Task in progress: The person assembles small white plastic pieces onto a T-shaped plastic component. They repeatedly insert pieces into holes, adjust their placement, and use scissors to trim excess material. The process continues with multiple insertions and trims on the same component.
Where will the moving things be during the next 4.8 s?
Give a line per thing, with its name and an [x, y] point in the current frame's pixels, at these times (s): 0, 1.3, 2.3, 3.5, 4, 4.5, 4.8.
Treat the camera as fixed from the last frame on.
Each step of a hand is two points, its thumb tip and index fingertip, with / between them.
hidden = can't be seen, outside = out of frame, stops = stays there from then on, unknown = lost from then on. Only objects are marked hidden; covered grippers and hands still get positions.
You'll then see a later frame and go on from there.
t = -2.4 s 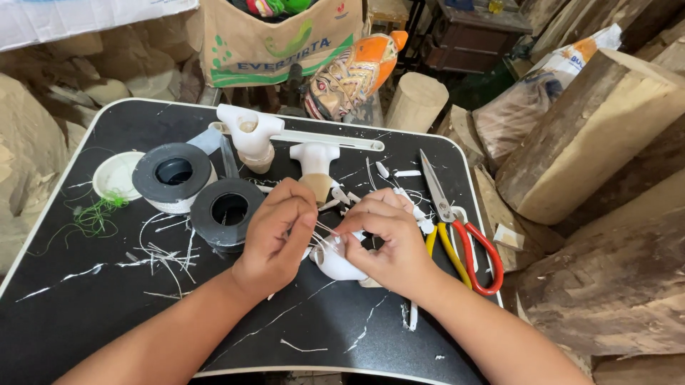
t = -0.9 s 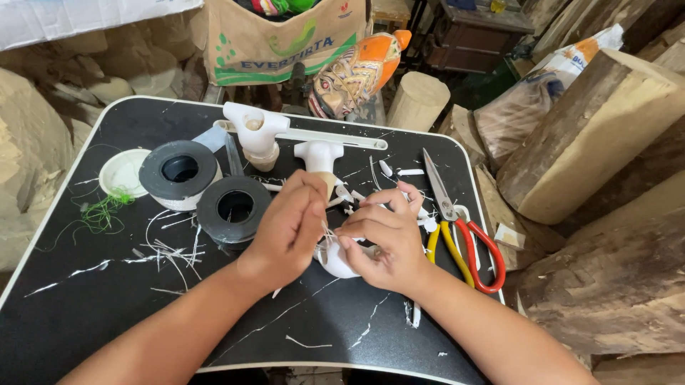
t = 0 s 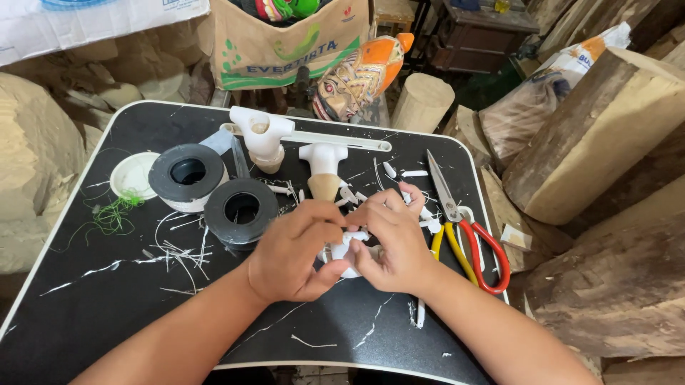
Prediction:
white T-shaped puppet torso with wooden base and strung arms: [345, 255] [345, 246] [327, 224] [341, 254] stops
left hand: [348, 265]/[340, 242] [321, 206]/[311, 159] [322, 188]/[329, 185] [344, 211]/[350, 199] [351, 228]/[355, 219] [352, 227]/[353, 224] [351, 233]/[348, 205]
right hand: [351, 243]/[350, 236] [350, 223]/[343, 221] [373, 197]/[374, 196] [368, 207]/[366, 202] [363, 215]/[361, 210] [366, 219]/[363, 216] [371, 212]/[371, 209]

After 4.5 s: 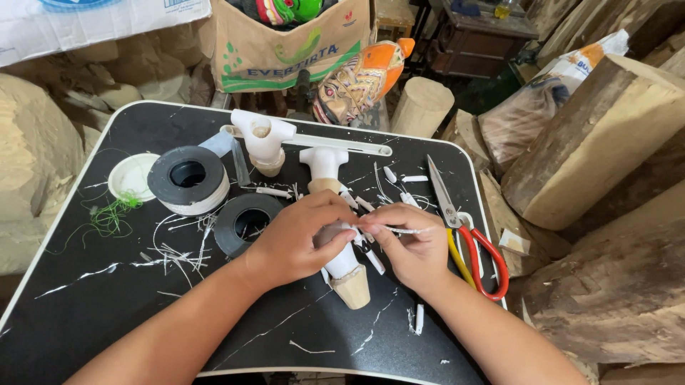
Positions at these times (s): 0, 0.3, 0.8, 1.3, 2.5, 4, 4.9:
left hand: [352, 232]/[354, 229] [352, 237]/[349, 210] [352, 228]/[348, 239] [342, 235]/[341, 237] [352, 236]/[351, 235] [360, 248]/[366, 222] [346, 229]/[354, 224]
right hand: [367, 224]/[365, 221] [372, 217]/[372, 214] [345, 277]/[339, 269] [367, 228]/[365, 229] [365, 239]/[349, 228] [394, 214]/[388, 192] [394, 206]/[449, 168]

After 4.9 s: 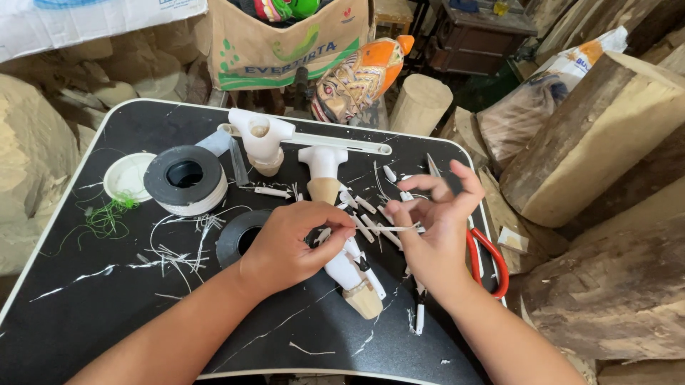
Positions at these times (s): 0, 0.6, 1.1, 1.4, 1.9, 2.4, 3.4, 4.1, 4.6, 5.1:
white T-shaped puppet torso with wooden base and strung arms: [348, 272] [350, 271] [342, 268] [341, 269] [337, 272] [338, 274] [336, 273] [333, 275] [335, 278] [334, 282]
scissors with red and yellow handles: [468, 229] [468, 229] [468, 229] [447, 219] [432, 211] [435, 170] [424, 238] [412, 243] [400, 245] [401, 244]
left hand: [347, 228]/[355, 223] [345, 225]/[350, 221] [334, 216]/[356, 211] [327, 218]/[350, 207] [344, 237]/[349, 207] [345, 245]/[351, 203] [343, 251]/[352, 190] [341, 257]/[354, 193] [346, 266]/[359, 195] [343, 268]/[359, 196]
right hand: [395, 205]/[450, 166] [364, 232]/[350, 237] [466, 234]/[471, 223] [452, 267]/[466, 223] [435, 230]/[452, 200] [439, 194]/[443, 164] [451, 281]/[422, 235] [447, 293]/[413, 240] [429, 299]/[394, 243] [424, 292]/[393, 241]

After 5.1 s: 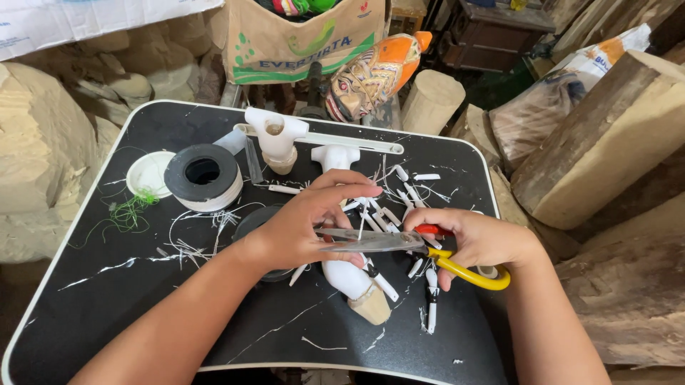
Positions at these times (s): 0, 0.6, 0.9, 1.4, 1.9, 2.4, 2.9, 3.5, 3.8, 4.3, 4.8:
white T-shaped puppet torso with wooden base and strung arms: [351, 280] [353, 282] [355, 284] [355, 287] [356, 287] [358, 288] [354, 288] [357, 271] [377, 222] [368, 224] [369, 229]
scissors with red and yellow handles: [423, 246] [416, 248] [411, 249] [408, 253] [442, 217] [465, 184] [456, 208] [462, 209] stops
left hand: [360, 267]/[378, 196] [360, 268]/[377, 197] [361, 258]/[378, 201] [362, 262]/[383, 205] [363, 275]/[381, 193] [368, 278]/[368, 245] [369, 263]/[369, 263] [358, 245]/[359, 199] [339, 210]/[349, 172] [328, 195]/[351, 178] [350, 205]/[362, 195]
right hand: [438, 293]/[408, 241] [432, 304]/[397, 240] [420, 299]/[390, 240] [423, 307]/[390, 242] [434, 253]/[422, 192] [454, 195]/[467, 174] [445, 227]/[469, 212] [363, 291]/[359, 250] [385, 249]/[380, 199] [377, 245]/[369, 200] [380, 245]/[381, 185]

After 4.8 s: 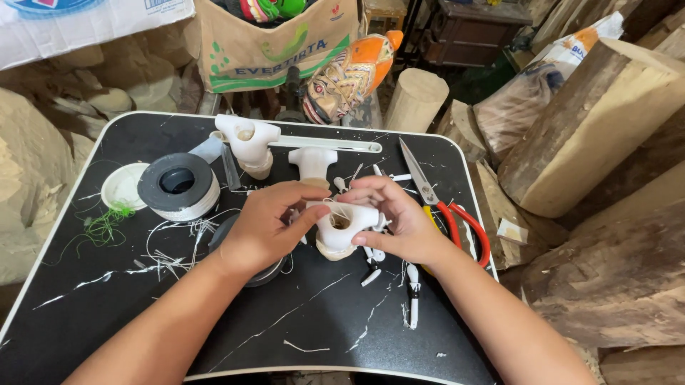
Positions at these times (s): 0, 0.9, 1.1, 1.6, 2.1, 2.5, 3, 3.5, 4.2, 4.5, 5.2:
white T-shaped puppet torso with wooden base and strung arms: [341, 228] [339, 232] [340, 226] [343, 227] [350, 232] [354, 240] [345, 244] [349, 248] [343, 251] stops
left hand: [321, 205]/[333, 195] [327, 219]/[326, 225] [317, 214]/[325, 208] [316, 216]/[324, 196] [322, 229]/[341, 207] [327, 242]/[349, 217] [345, 250]/[353, 223] [345, 246]/[346, 223] [348, 255]/[355, 240] [338, 255]/[350, 247] [353, 257]/[351, 236]
right hand: [353, 243]/[351, 184] [340, 237]/[335, 222] [347, 231]/[345, 227] [361, 217]/[361, 217] [377, 222]/[366, 224] [373, 240]/[363, 234] [360, 238]/[362, 242] [363, 229]/[369, 238] [372, 242]/[362, 243] [362, 243]/[360, 251] [365, 236]/[358, 246]

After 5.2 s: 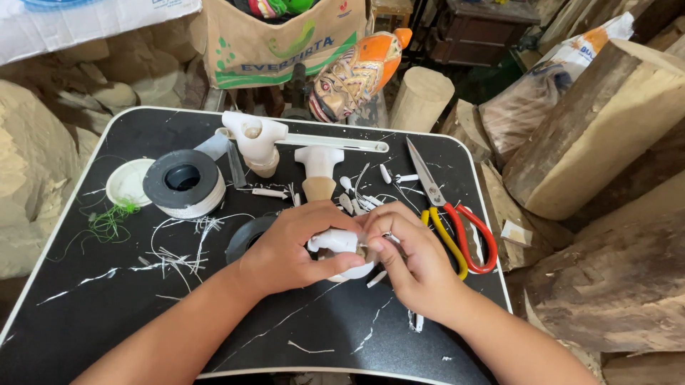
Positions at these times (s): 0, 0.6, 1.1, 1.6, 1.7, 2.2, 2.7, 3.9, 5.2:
left hand: [360, 259]/[358, 237] [346, 242]/[347, 240] [341, 240]/[354, 236] [362, 262]/[360, 225] [363, 265]/[359, 229] [354, 244]/[362, 230] [353, 240]/[354, 219] [358, 248]/[366, 235] [341, 231]/[334, 234]
right hand: [374, 238]/[366, 248] [368, 241]/[362, 240] [377, 228]/[377, 214] [366, 246]/[364, 245] [363, 247]/[362, 246] [400, 236]/[379, 233] [391, 246]/[358, 238] [373, 251]/[361, 250] [349, 257]/[344, 231]

